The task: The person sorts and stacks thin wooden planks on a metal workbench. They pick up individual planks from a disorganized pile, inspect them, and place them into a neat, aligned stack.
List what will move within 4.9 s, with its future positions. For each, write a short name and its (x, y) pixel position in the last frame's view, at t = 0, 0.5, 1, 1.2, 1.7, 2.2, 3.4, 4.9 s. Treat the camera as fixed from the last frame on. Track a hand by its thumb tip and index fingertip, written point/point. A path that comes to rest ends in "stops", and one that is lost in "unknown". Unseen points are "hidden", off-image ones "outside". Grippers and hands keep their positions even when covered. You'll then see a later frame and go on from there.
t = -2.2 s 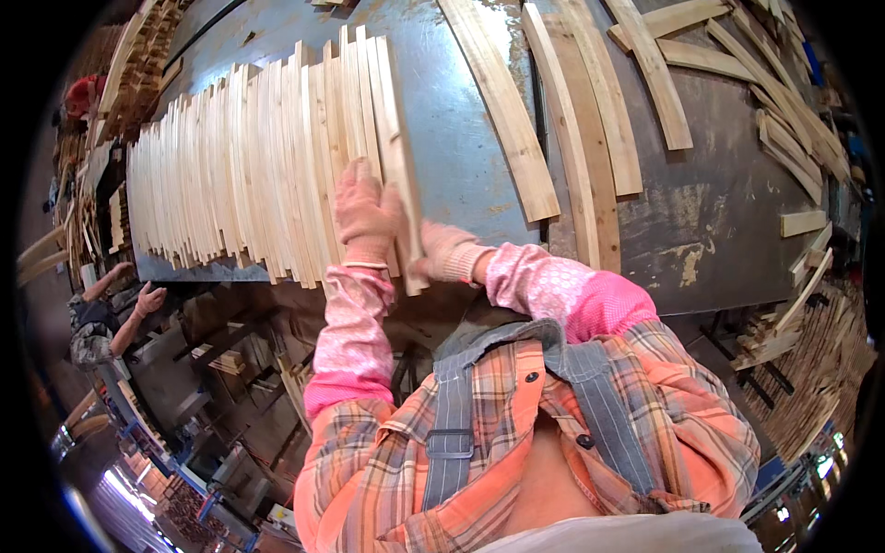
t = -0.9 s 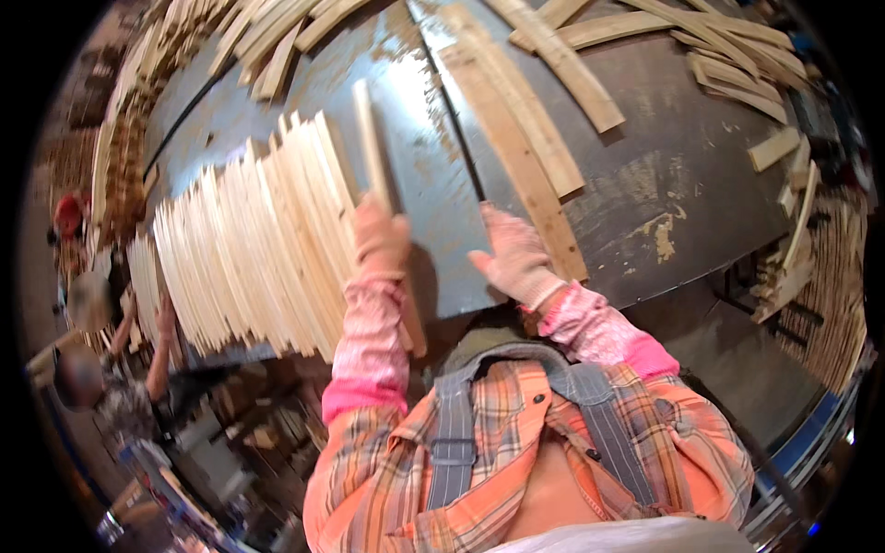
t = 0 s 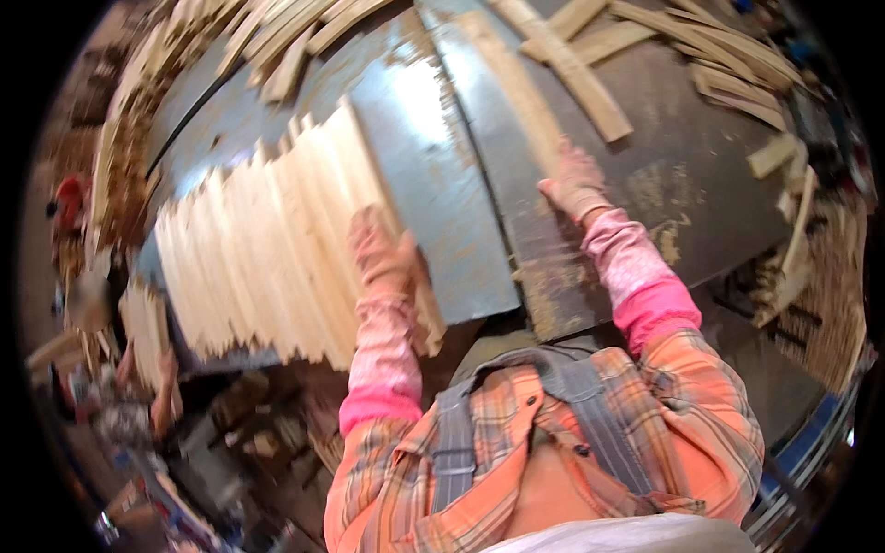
curved wooden plank: (532, 111) (394, 225) (394, 225) (394, 225) hidden hidden hidden hidden
curved wooden plank: (567, 66) (567, 66) (520, 153) (434, 171) (529, 95) (529, 95) hidden hidden
long wooden plank: (567, 24) (567, 24) (567, 24) (567, 24) (567, 24) (652, 42) (611, 135) hidden
flat wooden plank: (608, 41) (608, 41) (608, 41) (608, 41) (689, 37) (747, 84) (840, 295) (849, 373)
bunch of loose planks: hidden hidden (772, 107) (772, 107) (772, 107) (772, 107) (772, 107) (800, 50)
left hand: (407, 233)/(373, 206) (415, 229)/(391, 199) (422, 208)/(379, 178) (433, 219)/(396, 177) (521, 50)/(499, 25) (578, 103)/(590, 113) (569, 198)/(542, 161) unknown
right hand: (546, 184)/(566, 141) (546, 156)/(576, 113) (487, 270)/(493, 248) (444, 326)/(438, 298) (597, 63)/(598, 40) (646, 141)/(641, 114) (786, 301)/(783, 307) (775, 57)/(771, 70)

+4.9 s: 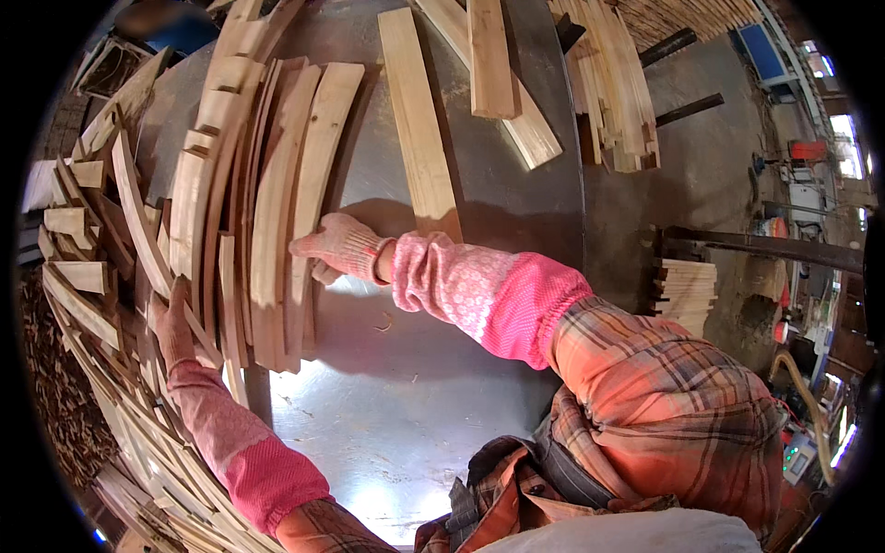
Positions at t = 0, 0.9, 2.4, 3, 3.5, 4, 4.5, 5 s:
long wooden plank: (149, 249) (303, 412) (371, 543) outside outside outside outside hidden
bunch of loose planks: (270, 207) (344, 384) (371, 533) (371, 533) (371, 533) hidden hidden hidden
wide wooden plank: hidden (318, 379) (364, 525) (373, 548) (369, 543) (360, 546) stops
bundle of narrow planks: hidden hidden (390, 531) (416, 516) (420, 485) (367, 486) (363, 484) outside
left hand: (180, 279)/(170, 278) (337, 435)/(334, 423) (412, 540)/(402, 535) outside outside (378, 499)/(363, 487) (374, 474)/(381, 467) (392, 543)/(396, 543)
right hand: (297, 249)/(314, 255) (364, 345)/(389, 324) (408, 546)/(399, 530) (424, 523)/(410, 505) (457, 506)/(456, 469) (405, 493)/(405, 459) (426, 500)/(419, 458) (433, 547)/(420, 528)

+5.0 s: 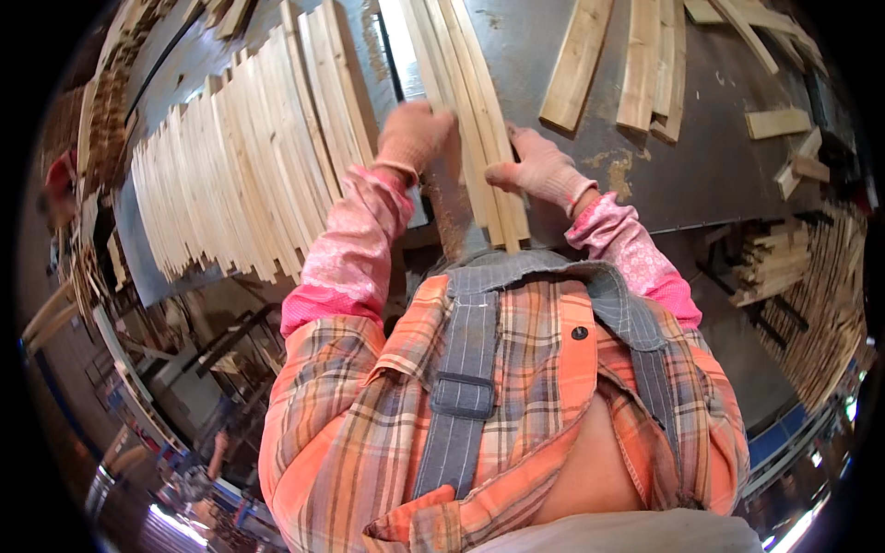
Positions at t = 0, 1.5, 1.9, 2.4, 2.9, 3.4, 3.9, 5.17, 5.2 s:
bundle of narrow planks: (470, 118) (380, 90) (331, 95) (280, 135) (231, 141) (231, 141) hidden hidden hidden
pair of wooden planks: (578, 58) (578, 58) (578, 58) (578, 58) (578, 58) outside outside (456, 66) (445, 71)
wide curved plank: (639, 62) (639, 62) (639, 62) (639, 62) (639, 62) (639, 62) (639, 62) (468, 92) (457, 97)
curved wooden plank: hidden (624, 9) (624, 9) (624, 9) (624, 9) (672, 22) (681, 19) (617, 28) (608, 29)
left hand: (449, 114)/(432, 125) (398, 93)/(344, 87) (391, 118)/(357, 98) (332, 143)/(316, 130) (259, 167)/(236, 155) outside outside (444, 72)/(449, 56) (426, 75)/(444, 62)
right hand: (492, 175)/(491, 147) (499, 82)/(500, 66) (372, 93)/(404, 95) (321, 139)/(329, 136) (545, 20)/(573, 8) (659, 71)/(706, 68) (659, 83)/(698, 69) (590, 90)/(622, 68) (587, 91)/(616, 69)

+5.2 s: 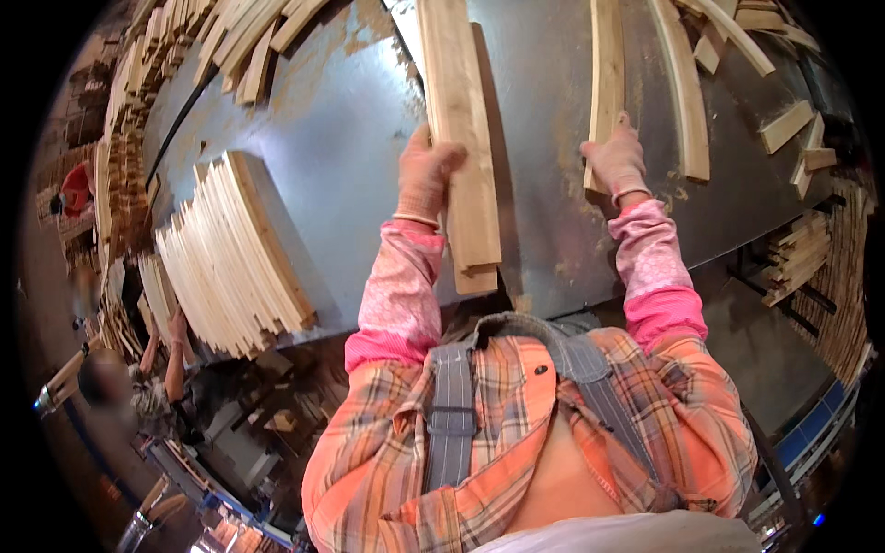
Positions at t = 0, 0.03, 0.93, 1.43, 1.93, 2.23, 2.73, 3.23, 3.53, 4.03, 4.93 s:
pair of wooden planks: (460, 138) (450, 145) (284, 268) (273, 238) hidden hidden hidden hidden hidden hidden hidden
wide curved plank: (473, 166) (463, 173) (286, 286) (280, 235) hidden hidden hidden hidden hidden hidden hidden
curved wooden plank: (606, 90) (597, 93) (330, 199) (285, 230) (283, 176) (283, 176) (283, 176) (266, 201) (257, 238) (225, 304) (562, 47)
pair of thin curved planks: (687, 83) (687, 83) (687, 83) (687, 83) (687, 83) (687, 83) (681, 57) (611, 60) (374, 180) (285, 244) (273, 215)
left hand: (450, 145)/(454, 126) (434, 149)/(450, 133) (266, 292)/(288, 261) (307, 270)/(285, 257) (320, 204)/(296, 195) (310, 249)/(284, 255) (319, 271)/(296, 263) (304, 265)/(293, 259) (291, 272)/(291, 249) (275, 339)/(270, 312) (293, 128)/(292, 132)
right hand: (586, 144)/(616, 118) (583, 146)/(610, 119) (420, 223)/(411, 213) (336, 304)/(340, 293) (623, 49)/(640, 49) (726, 67)/(730, 67) (696, 114)/(710, 108) (634, 166)/(639, 143) (452, 244)/(444, 221) (322, 318)/(343, 299) outside

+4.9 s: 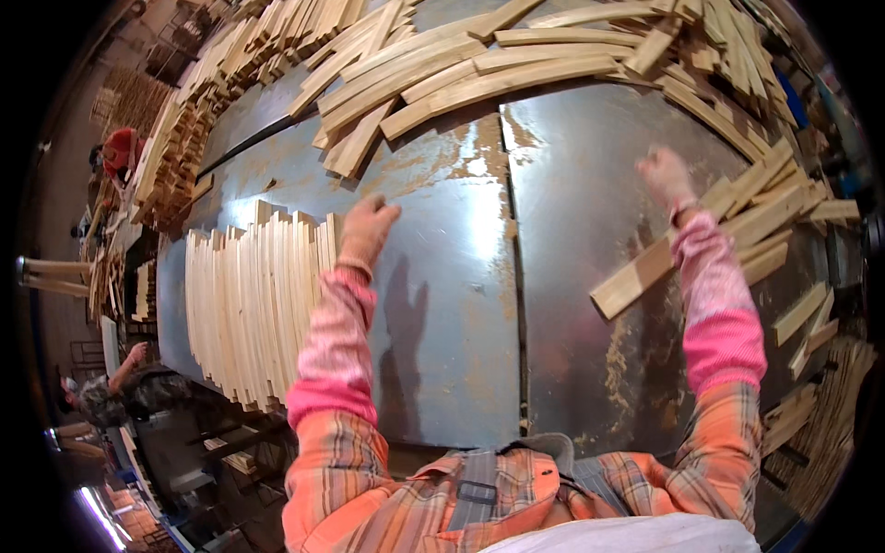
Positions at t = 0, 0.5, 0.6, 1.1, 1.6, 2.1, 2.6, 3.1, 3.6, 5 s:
pair of long planks: (401, 86) (401, 86) (401, 86) (432, 90) (473, 215) (423, 331) (429, 345) (341, 336) (341, 336) hidden
pair of curved planks: (505, 80) (505, 80) (505, 80) (528, 95) (541, 237) (571, 328) (506, 352) (364, 341) (364, 341) hidden
flat tan plank: hidden hidden hidden hidden hidden (479, 321) (479, 321) (479, 321) (383, 348) hidden
pair of flat planks: hidden hidden hidden hidden (443, 101) (443, 101) (443, 101) (443, 101) (443, 101) (463, 168)
pair of overlapping planks: hidden hidden hidden hidden hidden hidden hidden hidden (470, 166) (515, 204)
left hand: (395, 208)/(387, 208) (314, 110)/(293, 120) (304, 112)/(290, 121) (370, 115)/(382, 121) (455, 298)/(460, 297) (412, 426)/(412, 407) (441, 440)/(434, 428) (388, 404)/(358, 385) (396, 372)/(369, 343) (448, 219)/(452, 223)
right hand: (641, 162)/(649, 159) (487, 106)/(470, 116) (473, 104)/(468, 119) (508, 100)/(504, 100) (525, 282)/(516, 281) (567, 403)/(601, 369) (534, 430)/(554, 390) (408, 386)/(416, 356) (404, 407)/(412, 377) (514, 234)/(509, 232)

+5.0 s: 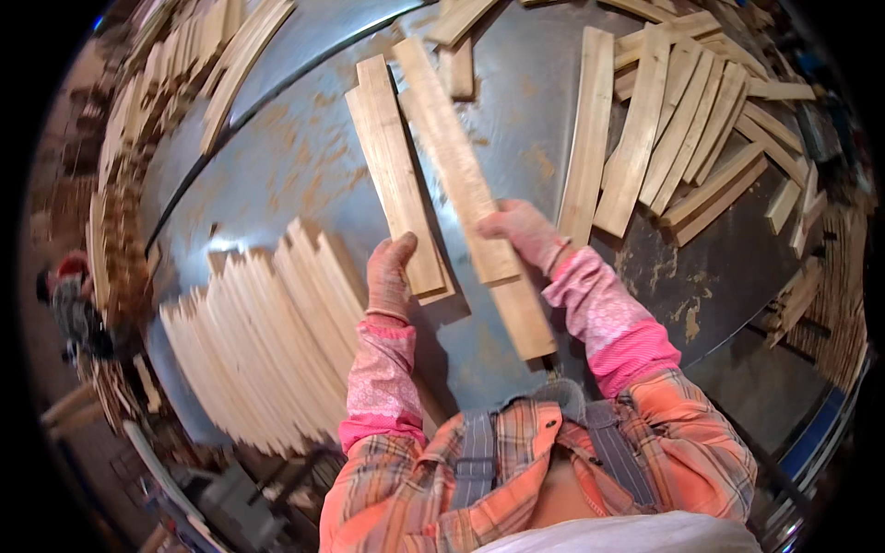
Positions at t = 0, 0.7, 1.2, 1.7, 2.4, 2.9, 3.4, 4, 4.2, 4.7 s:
pair of flat planks: (398, 180) (358, 377) (345, 359) hidden hidden hidden hidden hidden hidden hidden
pair of overlapping planks: (467, 194) (383, 355) (364, 327) (364, 327) (364, 327) (364, 327) hidden hidden hidden hidden
bundle of wooden planks: (633, 131) (633, 131) (633, 131) (609, 119) (658, 164) (526, 290) (530, 283) (491, 419) (469, 415) (450, 380)
pair of brownish planks: (715, 194) (715, 194) (715, 194) (715, 194) (713, 171) (654, 275) (554, 289) (511, 393) (485, 388) (462, 362)
left hand: (407, 237)/(412, 237) (393, 392)/(368, 378) (499, 207)/(461, 198) (554, 158)/(544, 145) (635, 199)/(610, 194) (542, 328)/(497, 320) (561, 284)/(502, 274) (419, 372)/(451, 343) (396, 379)/(426, 338) (423, 364)/(411, 355)
right hand: (480, 224)/(474, 221) (425, 409)/(411, 375) (656, 191)/(675, 183) (685, 191)/(682, 198) (668, 180)/(674, 185) (638, 305)/(633, 284) (571, 332)/(551, 316) (587, 311)/(578, 299) (561, 319)/(550, 306) (468, 386)/(456, 361)

